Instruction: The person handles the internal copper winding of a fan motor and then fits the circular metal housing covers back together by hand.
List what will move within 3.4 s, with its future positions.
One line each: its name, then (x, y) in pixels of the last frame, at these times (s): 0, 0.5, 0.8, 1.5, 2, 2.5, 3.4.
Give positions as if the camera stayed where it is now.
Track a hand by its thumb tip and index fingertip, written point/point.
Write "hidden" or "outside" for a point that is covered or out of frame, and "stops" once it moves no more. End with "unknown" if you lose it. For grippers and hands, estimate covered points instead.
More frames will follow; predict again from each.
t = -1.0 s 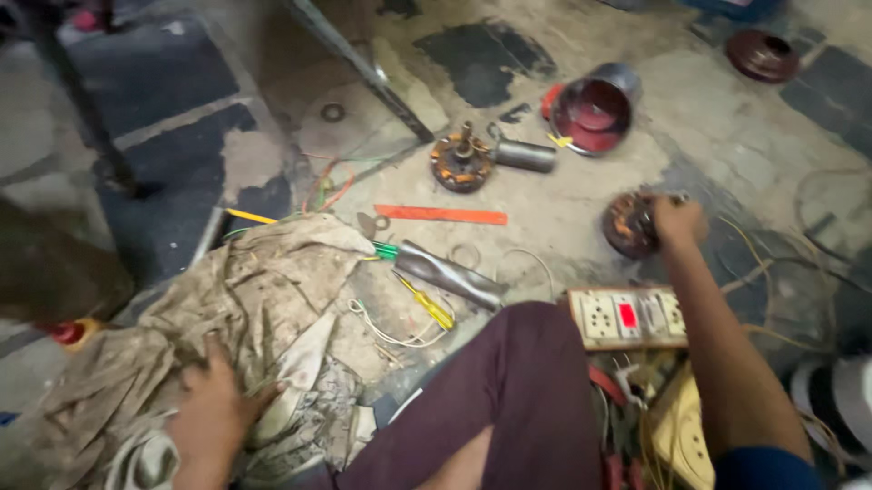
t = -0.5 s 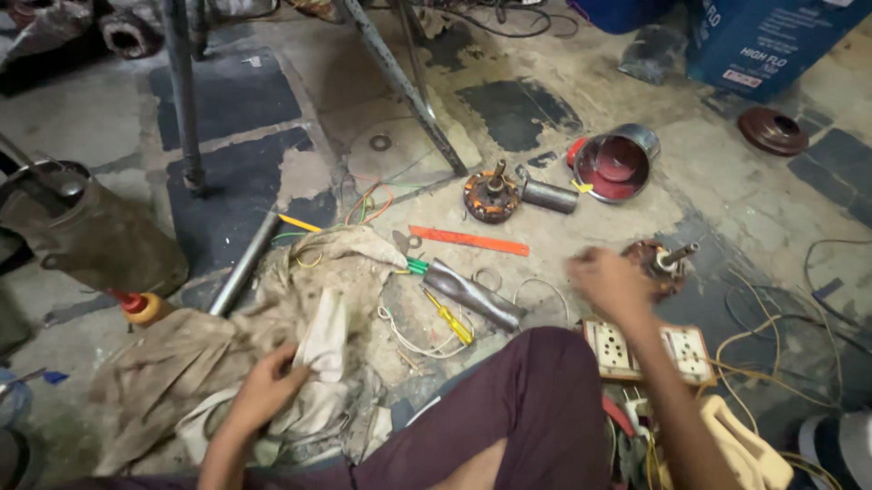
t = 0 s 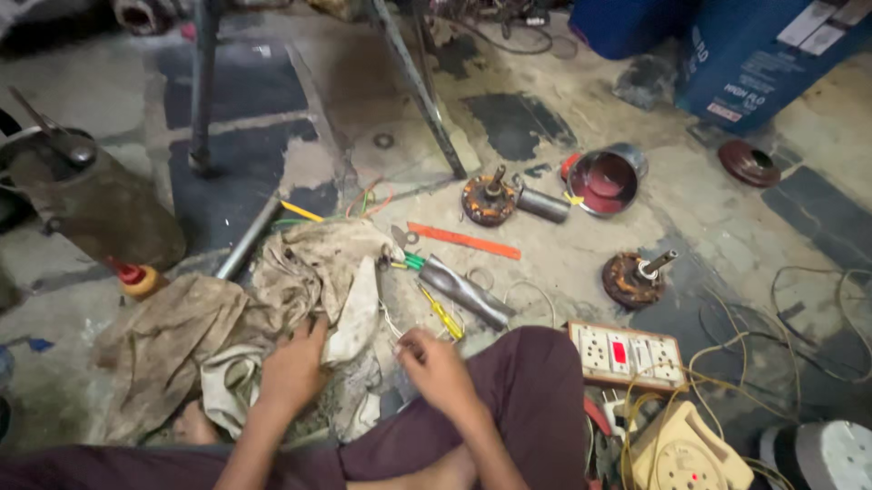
dirty beige cloth rag: (259, 333) (317, 392) (338, 378) (331, 211) (308, 237) stops
left hand: (326, 375)/(318, 319) (331, 313)/(322, 285) (375, 382)/(318, 347) (332, 225)/(291, 200) outside outside outside
right hand: (399, 351)/(400, 344) (348, 390)/(358, 335) (372, 362)/(349, 330) (459, 413)/(461, 385) (389, 446)/(387, 418) outside/(368, 471) (451, 416)/(463, 361)

